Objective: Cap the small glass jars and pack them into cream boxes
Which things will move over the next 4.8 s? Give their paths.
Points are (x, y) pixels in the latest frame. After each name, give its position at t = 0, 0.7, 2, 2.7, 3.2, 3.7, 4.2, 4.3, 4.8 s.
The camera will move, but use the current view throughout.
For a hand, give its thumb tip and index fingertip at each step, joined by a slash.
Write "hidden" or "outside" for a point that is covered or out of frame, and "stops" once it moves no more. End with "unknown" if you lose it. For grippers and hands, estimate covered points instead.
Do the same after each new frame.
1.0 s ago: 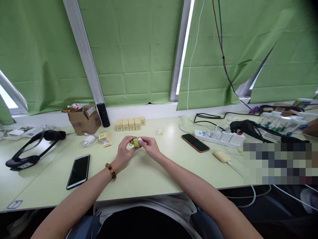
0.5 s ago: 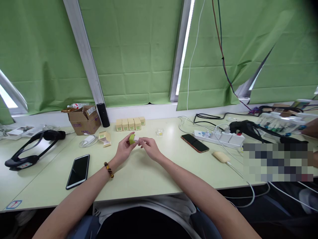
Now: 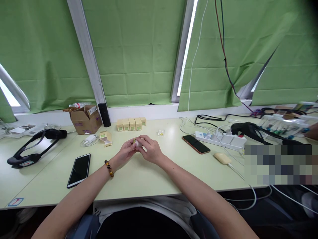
left hand: (138, 144)/(142, 142) (137, 141)/(140, 138) (138, 142)/(139, 140) (138, 141)/(139, 141) (137, 141)/(139, 141) (137, 145)/(135, 135) (136, 147)/(138, 138) (135, 147)/(139, 138) (137, 143)/(135, 135)
right hand: (138, 145)/(135, 140) (138, 144)/(133, 139) (138, 147)/(133, 138) (138, 146)/(134, 139) (138, 147)/(134, 139) (137, 145)/(139, 141) (140, 140)/(137, 146) (140, 140)/(137, 146) (146, 135)/(139, 148)

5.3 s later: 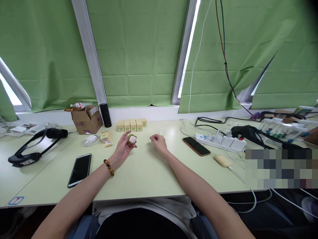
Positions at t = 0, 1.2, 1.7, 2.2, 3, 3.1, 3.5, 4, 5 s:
clear jar cap: (161, 134) (150, 134) (143, 136) (146, 134) (141, 143) (141, 143) (142, 138) (143, 140) (139, 145)
left hand: (129, 135)/(130, 132) (128, 136)/(133, 137) (130, 139)/(133, 142) (129, 139)/(132, 141) (129, 137)/(132, 140) (129, 137)/(132, 140) (128, 135)/(131, 136) (129, 135)/(130, 133) (133, 139)/(135, 136)
right hand: (152, 137)/(151, 139) (152, 133)/(152, 135) (146, 135)/(146, 136) (150, 131)/(148, 130) (143, 147)/(139, 138) (142, 148)/(139, 138) (147, 137)/(145, 132) (145, 135)/(145, 138) (140, 140)/(141, 141)

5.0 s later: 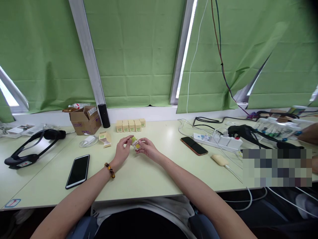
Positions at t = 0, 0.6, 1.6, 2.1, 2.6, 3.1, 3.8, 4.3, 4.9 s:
left hand: (132, 140)/(134, 136) (134, 141)/(136, 137) (136, 145)/(135, 138) (135, 145)/(135, 137) (134, 145)/(136, 137) (135, 146)/(135, 137) (135, 144)/(134, 136) (137, 147)/(135, 137) (134, 145)/(133, 137)

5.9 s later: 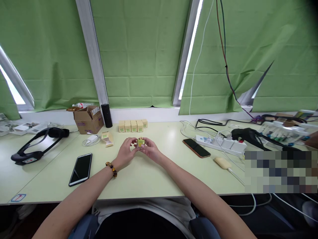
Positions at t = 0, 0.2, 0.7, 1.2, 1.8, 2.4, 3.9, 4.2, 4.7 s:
cream paper box: (107, 138) (107, 138) (109, 138) (110, 138) (116, 128) (140, 120) (139, 144) (138, 147) (133, 141)
left hand: (138, 147)/(138, 140) (137, 148)/(137, 139) (113, 133)/(110, 127) (114, 136)/(107, 131) (116, 132)/(114, 126) (138, 129)/(135, 124) (132, 143)/(135, 137) (131, 145)/(135, 145) (135, 144)/(129, 135)
right hand: (142, 145)/(141, 139) (141, 144)/(141, 139) (142, 147)/(144, 139) (142, 148)/(143, 140) (157, 128)/(159, 127) (138, 126)/(141, 122) (145, 144)/(143, 136) (144, 144)/(145, 138) (144, 144)/(146, 136)

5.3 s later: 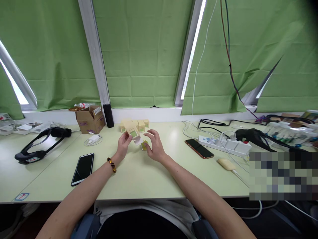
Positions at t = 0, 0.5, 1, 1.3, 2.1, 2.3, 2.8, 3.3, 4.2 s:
cream paper box: (132, 130) (138, 135) (139, 136) (140, 136) (140, 139) (140, 139) (142, 139) (142, 139) (139, 135)
left hand: (132, 135)/(133, 131) (135, 138)/(131, 131) (140, 144)/(135, 129) (138, 141)/(136, 132) (138, 140)/(137, 133) (138, 141)/(137, 133) (138, 144)/(138, 132) (142, 147)/(138, 131) (137, 141)/(135, 133)
right hand: (145, 143)/(143, 134) (144, 144)/(141, 134) (147, 139)/(142, 133) (148, 137)/(142, 133) (143, 140)/(142, 134) (143, 140)/(142, 134) (145, 139)/(143, 134) (145, 139)/(144, 133) (143, 142)/(141, 136)

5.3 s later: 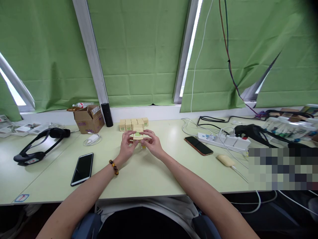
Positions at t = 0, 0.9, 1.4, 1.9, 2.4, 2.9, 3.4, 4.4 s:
cream paper box: (138, 133) (138, 129) (133, 139) (133, 139) (132, 139) (132, 141) stops
left hand: (138, 140)/(136, 133) (136, 138)/(131, 129) (132, 145)/(131, 136) unknown
right hand: (141, 140)/(140, 134) (141, 140)/(141, 137) (146, 140)/(147, 133) (153, 146)/(149, 138) (153, 147)/(148, 138) (152, 146)/(148, 138) (152, 146)/(148, 138) (146, 147)/(143, 137)

